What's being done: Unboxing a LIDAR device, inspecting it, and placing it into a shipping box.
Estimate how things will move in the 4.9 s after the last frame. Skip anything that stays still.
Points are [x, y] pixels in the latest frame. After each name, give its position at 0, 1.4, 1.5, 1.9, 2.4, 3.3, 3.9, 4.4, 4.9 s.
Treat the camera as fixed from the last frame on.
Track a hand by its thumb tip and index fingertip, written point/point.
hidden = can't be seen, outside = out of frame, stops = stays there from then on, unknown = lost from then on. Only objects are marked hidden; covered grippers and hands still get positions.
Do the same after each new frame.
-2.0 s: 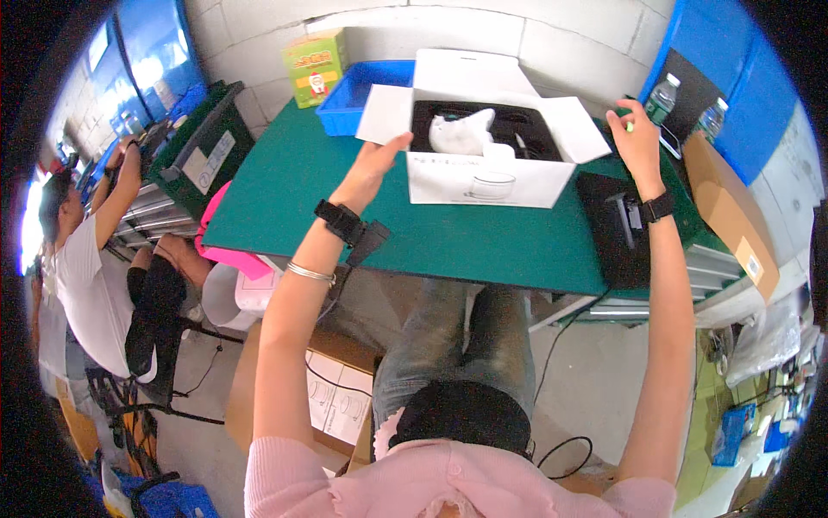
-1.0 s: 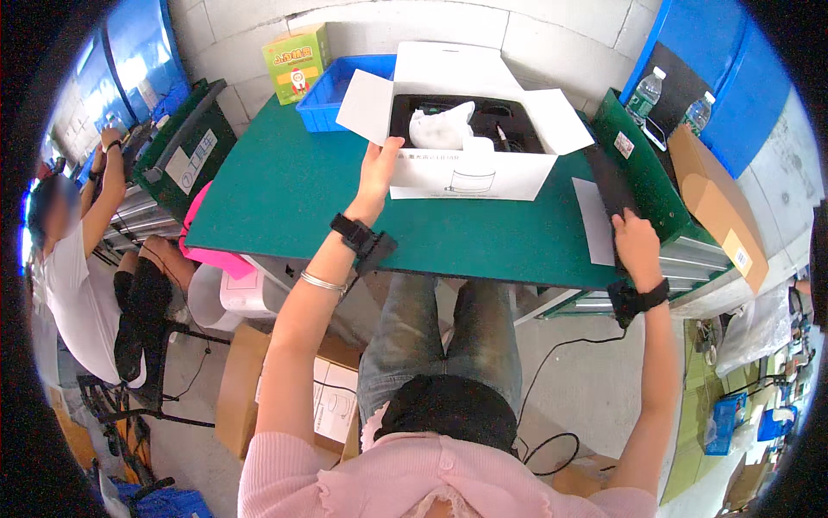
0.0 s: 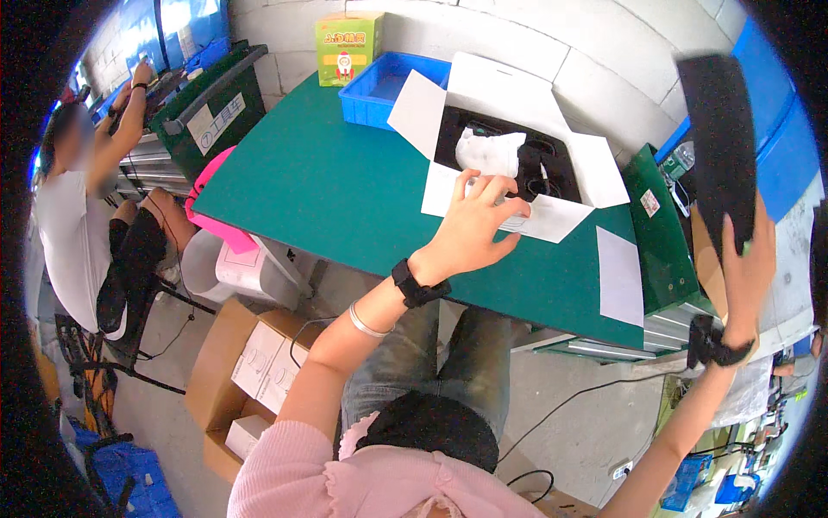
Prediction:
black foam pad: [719, 149] [516, 139] [517, 138] [528, 138] [525, 181] stops
white paper sheet: [620, 276] [620, 276] [620, 276] [620, 276] [620, 276] [618, 289] [693, 203] [529, 151] [523, 157]
green cleaning cloth: hidden hidden hidden [627, 210] [627, 280] [615, 361] [744, 265] [591, 221] [607, 220]
left hand: [510, 236]/[526, 209] [483, 197]/[491, 158] [483, 194]/[491, 158] [470, 204]/[492, 164] [486, 209]/[513, 163] [475, 230]/[507, 180] [481, 240]/[503, 197] [476, 247]/[498, 203] [384, 153]/[385, 136]
right hand: [737, 220]/[754, 182] [550, 201]/[521, 169] [555, 200]/[529, 167] [610, 190]/[600, 179] [615, 344]/[629, 321] [607, 352]/[617, 335] [746, 237]/[747, 235] [600, 187]/[596, 177] [619, 206]/[606, 194]

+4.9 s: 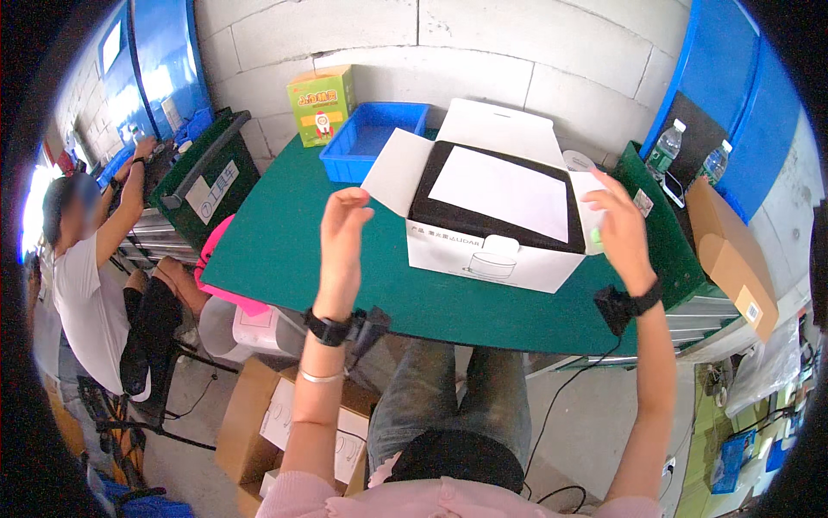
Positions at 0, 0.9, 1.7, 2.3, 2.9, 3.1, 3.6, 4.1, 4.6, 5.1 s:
green cleaning cloth: [596, 236] [590, 231] hidden hidden [586, 281] [584, 275] [578, 291] [575, 284] [570, 286] [569, 287]
left hand: [366, 213]/[364, 196] [433, 157]/[435, 158] [451, 170]/[443, 145] [432, 199]/[444, 178] [423, 221]/[436, 200] [421, 220]/[439, 202] [412, 252]/[439, 219] [426, 267]/[442, 219] [443, 268]/[441, 215] [439, 259]/[437, 211]
right hand: [606, 218]/[591, 209] [562, 193]/[570, 180] [558, 192]/[562, 171] [568, 189]/[566, 167] [579, 255]/[576, 233] [575, 250]/[570, 227] [568, 278]/[563, 247] [564, 275]/[566, 242] [564, 269]/[568, 236] [563, 262]/[568, 236]

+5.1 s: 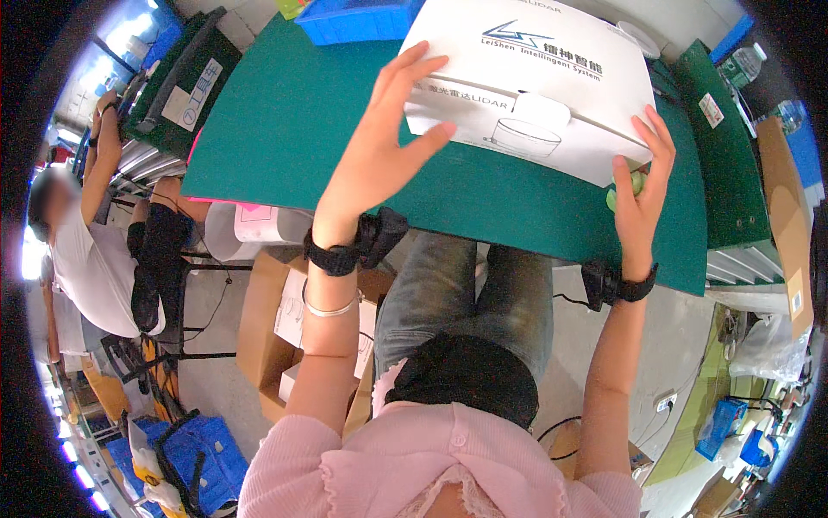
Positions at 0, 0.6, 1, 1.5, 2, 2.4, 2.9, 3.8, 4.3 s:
white LIDAR product box: [530, 80] [534, 95] [523, 145] [525, 156] [531, 149] [524, 165] [505, 203] [408, 258] [233, 358]
green cleaning cloth: [626, 190] [623, 192] [629, 261] [631, 310] [624, 303] [618, 318] [611, 315] [597, 327] [328, 308]
left hand: [449, 128]/[444, 62] [420, 70]/[406, 78] [422, 163]/[392, 137] [404, 200]/[383, 173] [379, 134]/[413, 112] [362, 204]/[394, 172] [387, 314]/[369, 236] [351, 411]/[297, 310] [267, 430]/[252, 405]
right hand: [621, 155]/[633, 122] [649, 125]/[631, 118] [663, 200]/[645, 191] [664, 229]/[656, 217] [675, 235]/[629, 243] [652, 259]/[614, 289] [631, 280]/[619, 267] [662, 288]/[646, 231] [257, 279]/[274, 270]

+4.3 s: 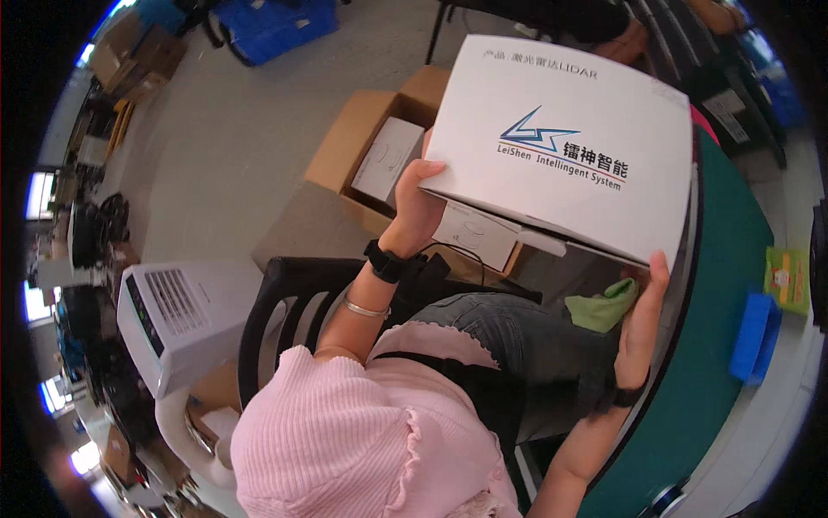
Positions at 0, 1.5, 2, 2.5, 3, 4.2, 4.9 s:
white LIDAR product box: [563, 153] [503, 224] [497, 224] [494, 223] [499, 218] [505, 196] [426, 148]
green cleaning cloth: [602, 307] [515, 245] [507, 245] [537, 270] [538, 266] [570, 325] [565, 325]
left hand: [440, 165]/[457, 130] [446, 188]/[454, 197] [440, 189]/[448, 199] [435, 189]/[445, 197] [497, 242]/[510, 192] [482, 222]/[522, 171] [432, 158]/[399, 107]
right hand: [661, 256]/[640, 246] [513, 237]/[522, 208] [505, 239]/[507, 211] [501, 236]/[509, 197] [496, 240]/[517, 192] [575, 329]/[575, 320] [572, 327]/[572, 319]

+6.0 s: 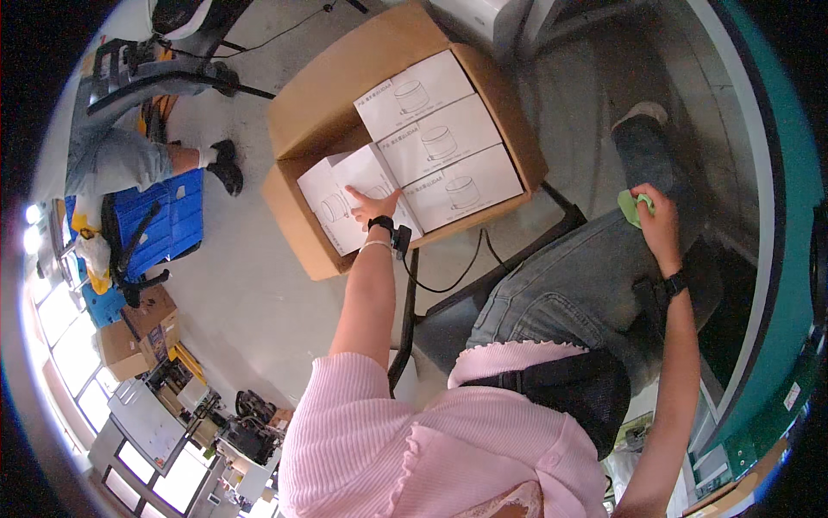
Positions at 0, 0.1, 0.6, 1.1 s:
white LIDAR product box: [373, 192] [373, 192] [356, 166] [365, 172]
left hand: [399, 193]/[345, 188] [400, 194]/[347, 186] [382, 165]/[324, 162] [374, 177]/[338, 175]

